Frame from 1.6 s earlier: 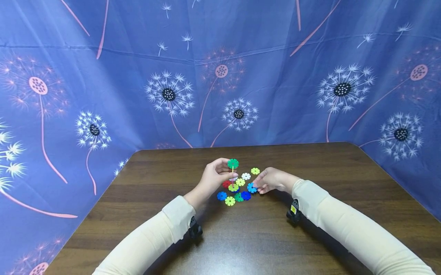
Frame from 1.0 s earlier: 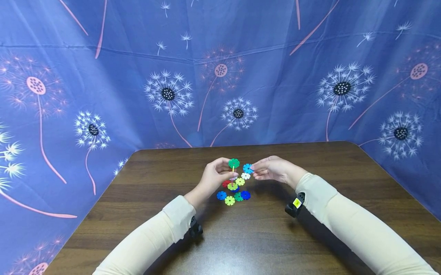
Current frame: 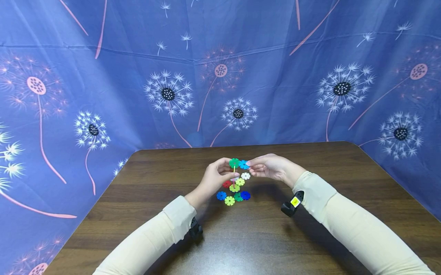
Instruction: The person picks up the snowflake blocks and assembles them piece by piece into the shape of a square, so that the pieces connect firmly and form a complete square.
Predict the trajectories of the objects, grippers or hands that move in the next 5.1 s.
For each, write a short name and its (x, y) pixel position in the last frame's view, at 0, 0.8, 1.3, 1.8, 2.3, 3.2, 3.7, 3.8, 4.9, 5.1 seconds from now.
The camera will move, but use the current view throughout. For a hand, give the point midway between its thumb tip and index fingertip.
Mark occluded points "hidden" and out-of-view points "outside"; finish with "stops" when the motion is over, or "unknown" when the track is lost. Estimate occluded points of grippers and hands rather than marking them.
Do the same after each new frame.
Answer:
light blue snowflake block: (244, 165) (243, 167) (242, 166) (242, 166) (241, 166) (235, 166) stops
right hand: (253, 165) (252, 167) (251, 166) (250, 165) (249, 165) (247, 165) (249, 171) (249, 173) stops

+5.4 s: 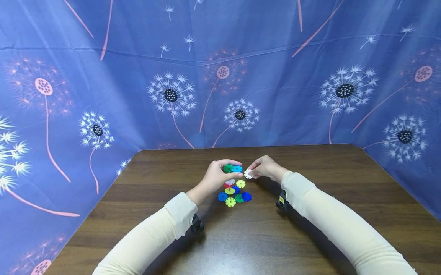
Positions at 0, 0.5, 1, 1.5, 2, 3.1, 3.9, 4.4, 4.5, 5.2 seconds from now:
white snowflake block: (249, 173) (248, 166) (247, 166) (245, 166) (244, 167) (239, 166) stops
right hand: (253, 174) (253, 167) (253, 166) (250, 166) (248, 166) (251, 176) (249, 195) (249, 199) stops

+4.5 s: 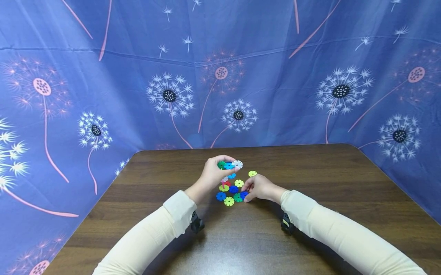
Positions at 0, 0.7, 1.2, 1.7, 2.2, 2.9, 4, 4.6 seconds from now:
dark blue snowflake block: (245, 196) (244, 198) (246, 185) (247, 172) (246, 168) (245, 171) (242, 171) (239, 170)
right hand: (247, 198) (248, 199) (250, 185) (252, 172) (251, 169) stops

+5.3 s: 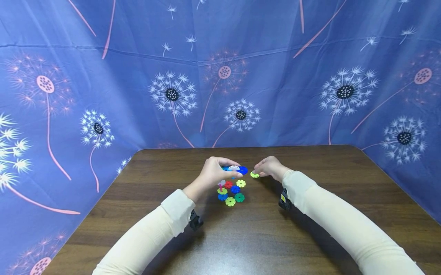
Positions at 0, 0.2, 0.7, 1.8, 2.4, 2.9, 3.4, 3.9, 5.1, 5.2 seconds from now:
multicolored snowflake block chain: (222, 183) (222, 183) (224, 183) (224, 181) (226, 182) (225, 180) (227, 183) (236, 190) (240, 180) (241, 179)
dark blue snowflake block: (243, 170) (243, 170) (243, 170) (243, 169) (246, 169) (246, 168) (246, 165) (243, 167) (227, 160) (228, 159)
yellow snowflake block: (254, 174) (254, 174) (255, 174) (254, 169) (255, 169) (252, 167) (253, 163) (249, 162) (227, 152) (228, 152)
left hand: (246, 171) (246, 171) (246, 171) (246, 169) (249, 170) (248, 169) (249, 167) (252, 169) (234, 159) (234, 159)
right hand: (258, 172) (259, 175) (260, 176) (259, 171) (259, 171) (257, 170) (257, 165) (253, 162) (258, 187) (257, 193)

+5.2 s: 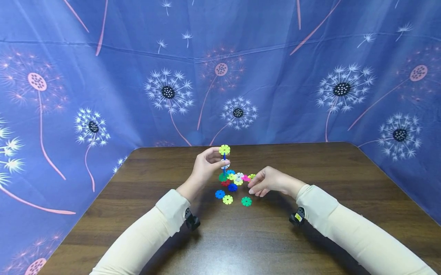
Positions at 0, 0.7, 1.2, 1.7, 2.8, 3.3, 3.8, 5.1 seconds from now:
multicolored snowflake block chain: (238, 177) (240, 176) (240, 175) (240, 175) (246, 177) (245, 183) stops
light blue snowflake block: (224, 172) (226, 171) (227, 171) (226, 170) (231, 171) (231, 176) (232, 173) (231, 178)
white snowflake block: (225, 164) (227, 164) (227, 164) (227, 164) (232, 165) (233, 168) (233, 168) (232, 173)
dark blue snowflake block: (225, 157) (226, 157) (227, 157) (227, 158) (231, 160) (233, 161) (232, 162) hidden
yellow snowflake block: (225, 150) (226, 150) (226, 150) (226, 150) (231, 153) (233, 154) (232, 156) (231, 159)
green snowflake block: (247, 202) (246, 200) (247, 202) (248, 199) (244, 154) (244, 154) (243, 156) (241, 160)
left hand: (231, 157) (232, 157) (233, 157) (233, 157) (238, 159) (240, 161) (238, 158) (245, 160)
right hand: (254, 191) (251, 203) (253, 204) (254, 202) (247, 154) (247, 153) (246, 154) (246, 157)

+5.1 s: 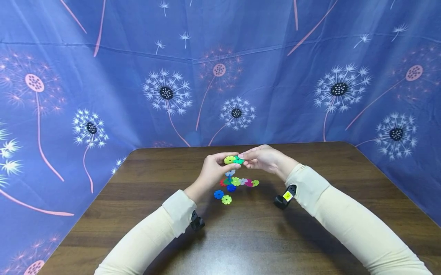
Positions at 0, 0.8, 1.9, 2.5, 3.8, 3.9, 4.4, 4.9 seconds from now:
yellow snowflake block: hidden hidden (238, 179) (242, 175) (244, 159) stops
right hand: (244, 157) (249, 167) (243, 180) (247, 174) (250, 158) (250, 158) (249, 161) (247, 161)

